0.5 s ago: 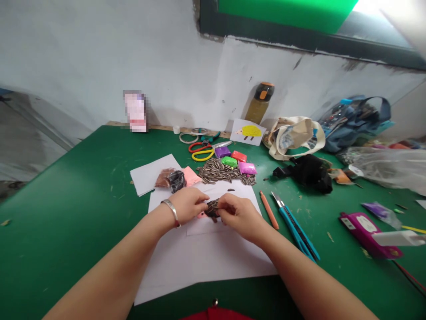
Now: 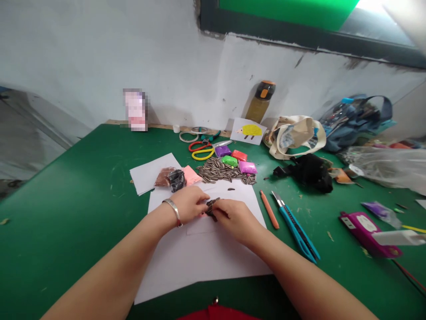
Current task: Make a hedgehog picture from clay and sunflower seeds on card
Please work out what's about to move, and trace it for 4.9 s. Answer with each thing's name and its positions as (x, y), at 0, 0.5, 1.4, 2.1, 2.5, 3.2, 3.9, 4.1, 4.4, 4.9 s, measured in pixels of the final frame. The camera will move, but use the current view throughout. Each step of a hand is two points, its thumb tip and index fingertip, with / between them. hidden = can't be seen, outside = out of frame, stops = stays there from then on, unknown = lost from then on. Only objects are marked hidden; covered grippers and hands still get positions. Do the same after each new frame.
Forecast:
right hand: (218, 211)/(215, 218) (217, 210)/(216, 216) (222, 209)/(222, 215) (219, 209)/(219, 215) (218, 209)/(217, 213) (218, 210)/(217, 213) (217, 210)/(215, 213) (220, 205)/(220, 210) (238, 186)/(232, 189) (236, 188)/(231, 188)

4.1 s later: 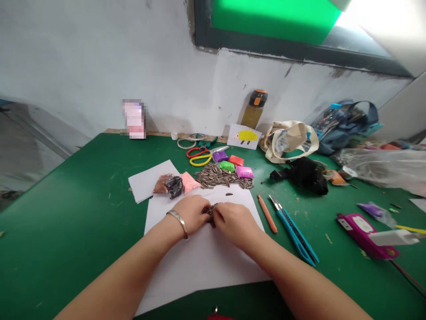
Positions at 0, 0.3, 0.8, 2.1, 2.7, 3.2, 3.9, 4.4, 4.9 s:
striped sunflower seed: (229, 194) (229, 194) (230, 193) (226, 206) (225, 208) (227, 208) hidden hidden hidden
right hand: (218, 210)/(219, 216) (236, 191)/(231, 194) (234, 193)/(229, 193) (231, 206)/(226, 209) (231, 207)/(228, 210) stops

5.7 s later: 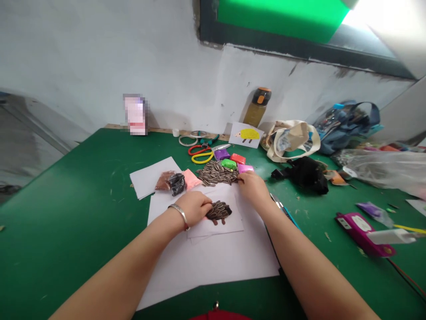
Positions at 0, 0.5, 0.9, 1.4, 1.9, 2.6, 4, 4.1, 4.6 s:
striped sunflower seed: (239, 180) (233, 203) (231, 207) (229, 207) (228, 208) (230, 208) hidden hidden hidden
right hand: (241, 181)/(237, 183) (239, 200)/(236, 203) (235, 207)/(233, 209) (235, 206)/(232, 211) (233, 207)/(231, 211) (235, 208)/(233, 213) (232, 209)/(226, 211) stops

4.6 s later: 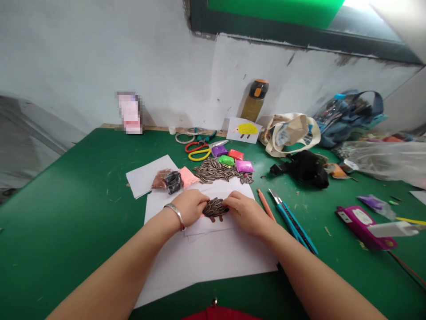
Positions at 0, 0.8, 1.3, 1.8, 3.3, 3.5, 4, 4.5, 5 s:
striped sunflower seed: hidden hidden hidden (230, 181) (229, 207) stops
right hand: (229, 206)/(223, 211) (228, 206)/(224, 211) (228, 207)/(224, 213) (228, 181)/(225, 181) (234, 206)/(228, 209) (234, 207)/(228, 210) (232, 208)/(230, 213) (234, 206)/(233, 213) (232, 206)/(233, 213)

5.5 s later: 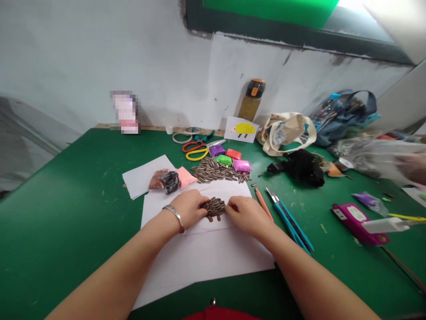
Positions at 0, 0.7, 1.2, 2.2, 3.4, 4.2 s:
striped sunflower seed: hidden (240, 177) (237, 176) (214, 195) (225, 189) hidden
left hand: (207, 211)/(212, 216) (205, 211)/(210, 215) (206, 210)/(208, 214) (214, 195)/(216, 194) (212, 198)/(212, 207) (210, 200)/(218, 190)
right hand: (230, 205)/(231, 214) (245, 176)/(242, 178) (239, 178)/(235, 175) (216, 199)/(214, 190) (230, 191)/(225, 190) (216, 197)/(207, 197)

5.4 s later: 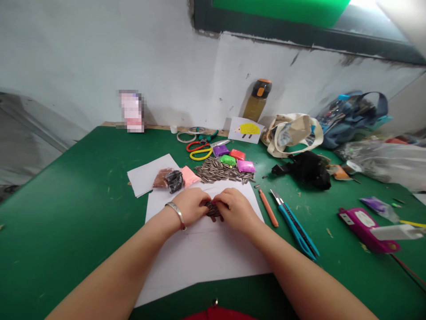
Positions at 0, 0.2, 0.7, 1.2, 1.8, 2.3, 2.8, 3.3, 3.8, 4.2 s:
left hand: (208, 209)/(214, 215) (207, 209)/(213, 214) (207, 209)/(210, 212) (207, 209)/(213, 213) (206, 207)/(207, 209) stops
right hand: (218, 201)/(214, 208) (217, 203)/(213, 210) (222, 206)/(213, 214) (224, 206)/(213, 211) (223, 205)/(212, 207) (221, 207)/(212, 211) (221, 207)/(213, 211) (228, 197)/(219, 196) (235, 167)/(230, 170) (233, 166)/(230, 168)

